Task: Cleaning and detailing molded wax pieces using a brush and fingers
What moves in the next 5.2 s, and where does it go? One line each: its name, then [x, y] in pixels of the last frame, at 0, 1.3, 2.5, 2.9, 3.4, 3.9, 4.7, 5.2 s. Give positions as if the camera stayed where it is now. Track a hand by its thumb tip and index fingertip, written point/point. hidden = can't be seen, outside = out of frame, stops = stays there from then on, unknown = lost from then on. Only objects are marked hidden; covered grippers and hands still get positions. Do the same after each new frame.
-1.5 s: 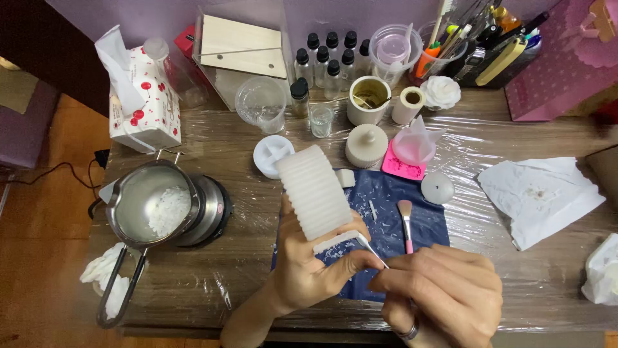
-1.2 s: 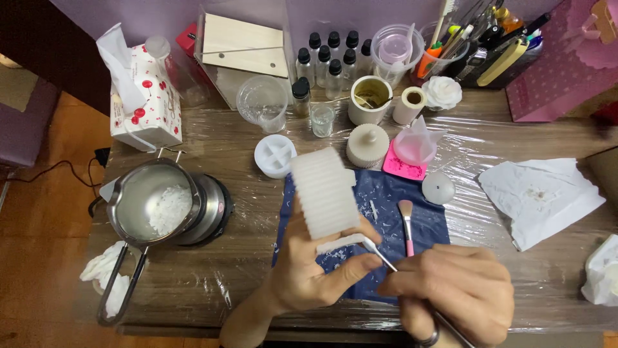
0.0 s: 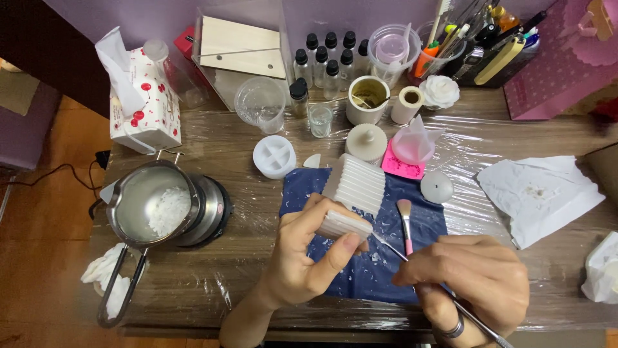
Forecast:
curved ribbed white wax piece: [354, 189] [358, 190] [355, 187] [335, 170] [356, 192] [344, 246] [333, 256] [339, 231]
metal sculpting tool: [439, 286] [405, 288] [399, 289] [415, 277] [433, 263] [412, 270] [416, 266] [457, 252]
thin white wax strip: hidden hidden hidden hidden hidden [359, 249] [365, 257] [370, 231]
left hand: [358, 237]/[364, 235] [363, 245]/[367, 243] [371, 237]/[365, 231] [351, 214]/[350, 212] [336, 208]/[341, 205] [332, 210]/[334, 193] [344, 221]/[350, 220] [339, 210]/[337, 179]
right hand: [426, 289]/[398, 280] [404, 315]/[370, 291] [392, 300]/[365, 286] [447, 274]/[403, 281] [373, 230]/[383, 204] [356, 274]/[358, 223] [361, 282]/[349, 238] [384, 198]/[378, 187]

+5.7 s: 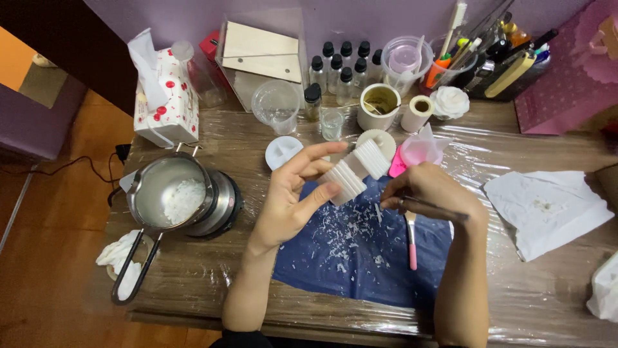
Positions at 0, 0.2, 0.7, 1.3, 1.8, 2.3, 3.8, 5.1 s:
curved ribbed white wax piece: [357, 170] [357, 166] [364, 150] [366, 166] [339, 154] [339, 150] [346, 161] [324, 155]
metal sculpting tool: [432, 208] [432, 196] [469, 222] [392, 258] [364, 221] [349, 216] [352, 228] [350, 225]
left hand: [342, 186]/[345, 144] [342, 184]/[343, 144] [340, 182]/[337, 135] [353, 184]/[356, 179] [357, 206]/[357, 191] [340, 208]/[365, 179] [358, 242]/[372, 191] [339, 236]/[344, 197]
right hand: [387, 207]/[386, 209] [392, 206]/[388, 207] [428, 178]/[401, 156] [399, 213]/[390, 204] [370, 226]/[366, 229] [354, 227]/[355, 231] [360, 250]/[362, 241] [358, 241]/[361, 234]

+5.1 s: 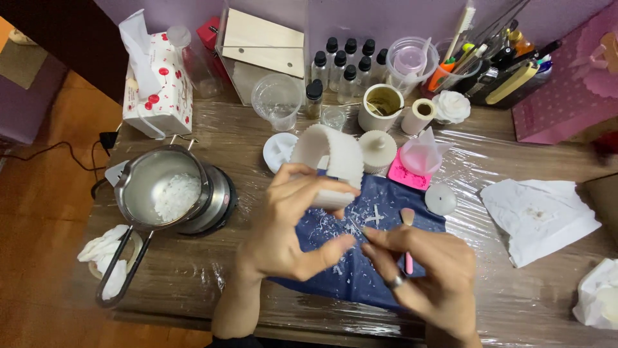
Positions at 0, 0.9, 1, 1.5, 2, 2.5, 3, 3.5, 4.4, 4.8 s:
curved ribbed white wax piece: [336, 155] [316, 137] [312, 141] [326, 154] [308, 190] [306, 200] [303, 206] [297, 211] [281, 215] [286, 193]
metal sculpting tool: [358, 229] [392, 222] [387, 227] [379, 234] [375, 234] [381, 247] [384, 251] [387, 253] [385, 243] [383, 225]
left hand: [349, 241]/[355, 200] [346, 182]/[346, 181] [350, 179]/[365, 172] [370, 211]/[391, 171] [358, 251]/[363, 210] [389, 263]/[365, 215] [389, 267]/[364, 217] [393, 271]/[363, 222] [394, 252]/[357, 224] [385, 238]/[350, 217]
right hand: [366, 246]/[370, 239] [404, 227]/[394, 213] [393, 236]/[389, 222] [386, 238]/[388, 227] [388, 239]/[386, 225] [398, 250]/[392, 233] [428, 253]/[391, 239] [437, 251]/[394, 239] [431, 243]/[396, 226] [410, 223]/[395, 212]

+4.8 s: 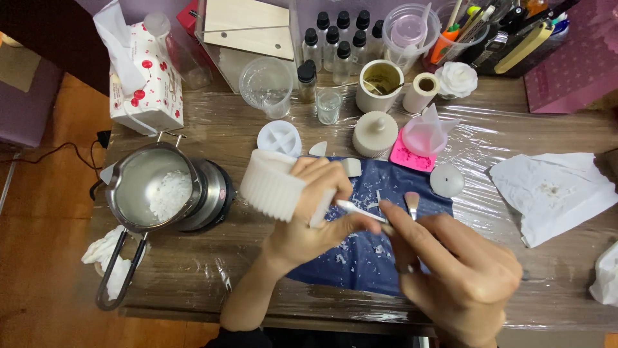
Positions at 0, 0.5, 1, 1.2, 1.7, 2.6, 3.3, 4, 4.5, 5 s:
curved ribbed white wax piece: [273, 188] [284, 195] [283, 197] [281, 199] [269, 177] [366, 255] stops
metal sculpting tool: [377, 217] [369, 238] [372, 241] [374, 239] [377, 238] [392, 197] [386, 198] [397, 205] [390, 216] [367, 233]
small flat ribbed wax piece: hidden hidden hidden hidden hidden [327, 163] [327, 168] [355, 189] [337, 190] [343, 216]
left hand: [376, 234]/[340, 211] [380, 252]/[347, 202] [382, 257]/[349, 209] [383, 252]/[347, 212] [384, 248]/[346, 221] [308, 127]/[350, 130] [323, 136]/[351, 139] [364, 193]/[371, 200] [364, 191]/[354, 200] [387, 248]/[363, 222]
right hand: [407, 214]/[388, 204] [394, 236]/[376, 220] [417, 235]/[378, 220] [422, 232]/[383, 221] [430, 238]/[384, 219] [405, 199]/[399, 184] [400, 201]/[398, 193] [406, 212]/[403, 197] [397, 221]/[397, 211] [395, 234]/[387, 224]

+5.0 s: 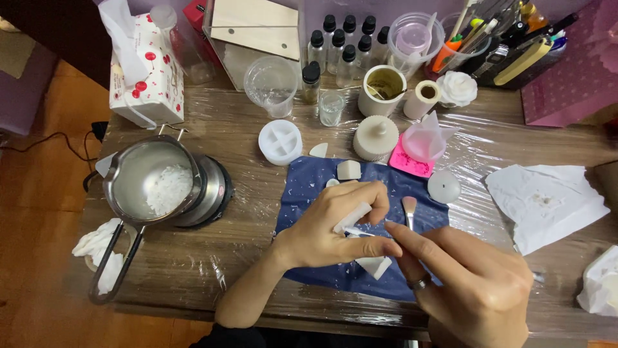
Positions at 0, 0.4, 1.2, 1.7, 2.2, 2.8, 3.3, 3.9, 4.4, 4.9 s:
metal sculpting tool: [375, 236] [366, 218] [374, 226] [383, 215] [382, 213] [373, 235] [379, 241] [382, 233] [383, 217] [378, 234]
small flat ribbed wax piece: [352, 217] [350, 196] [350, 207] [341, 209] [330, 209] [344, 209] [344, 215] [340, 220] [337, 217] [335, 206]
left hand: [397, 251]/[371, 225] [394, 223]/[373, 205] [395, 239]/[363, 204] [389, 222]/[355, 202] [382, 216]/[351, 204] [392, 251]/[360, 208] [388, 261]/[357, 210] [387, 251]/[353, 210] [387, 227]/[348, 204] [390, 252]/[350, 210]
right hand: [402, 237]/[395, 228] [397, 222]/[391, 218] [420, 223]/[393, 213] [416, 205]/[394, 203] [410, 205]/[394, 201] [404, 232]/[383, 220] [414, 234]/[384, 225] [422, 228]/[392, 219] [405, 211]/[391, 205] [404, 234]/[387, 222]

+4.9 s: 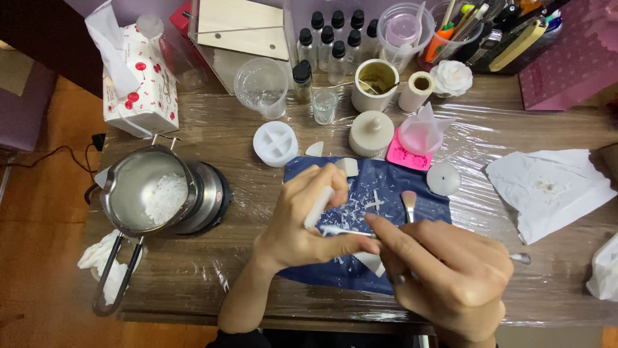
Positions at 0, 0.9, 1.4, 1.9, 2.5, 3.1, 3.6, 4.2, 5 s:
metal sculpting tool: [363, 233] [366, 244] [366, 232] [368, 224] [374, 210] [366, 243] [368, 244] [370, 242] [371, 234]
small flat ribbed wax piece: [319, 207] [325, 226] [323, 223] [322, 221] [322, 219] [330, 220] [329, 225] stops
left hand: [375, 251]/[335, 210] [372, 261]/[340, 216] [372, 247]/[337, 212] [371, 239]/[336, 209] [366, 218]/[343, 201] [376, 253]/[346, 221] [375, 259]/[346, 220] [371, 257]/[341, 220] [374, 248]/[339, 214]
right hand: [390, 232]/[372, 220] [399, 235]/[370, 230] [393, 222]/[374, 215] [396, 219]/[375, 210] [400, 203]/[384, 196] [400, 236]/[369, 226] [400, 241]/[371, 228] [398, 240]/[374, 227] [404, 232]/[378, 217]

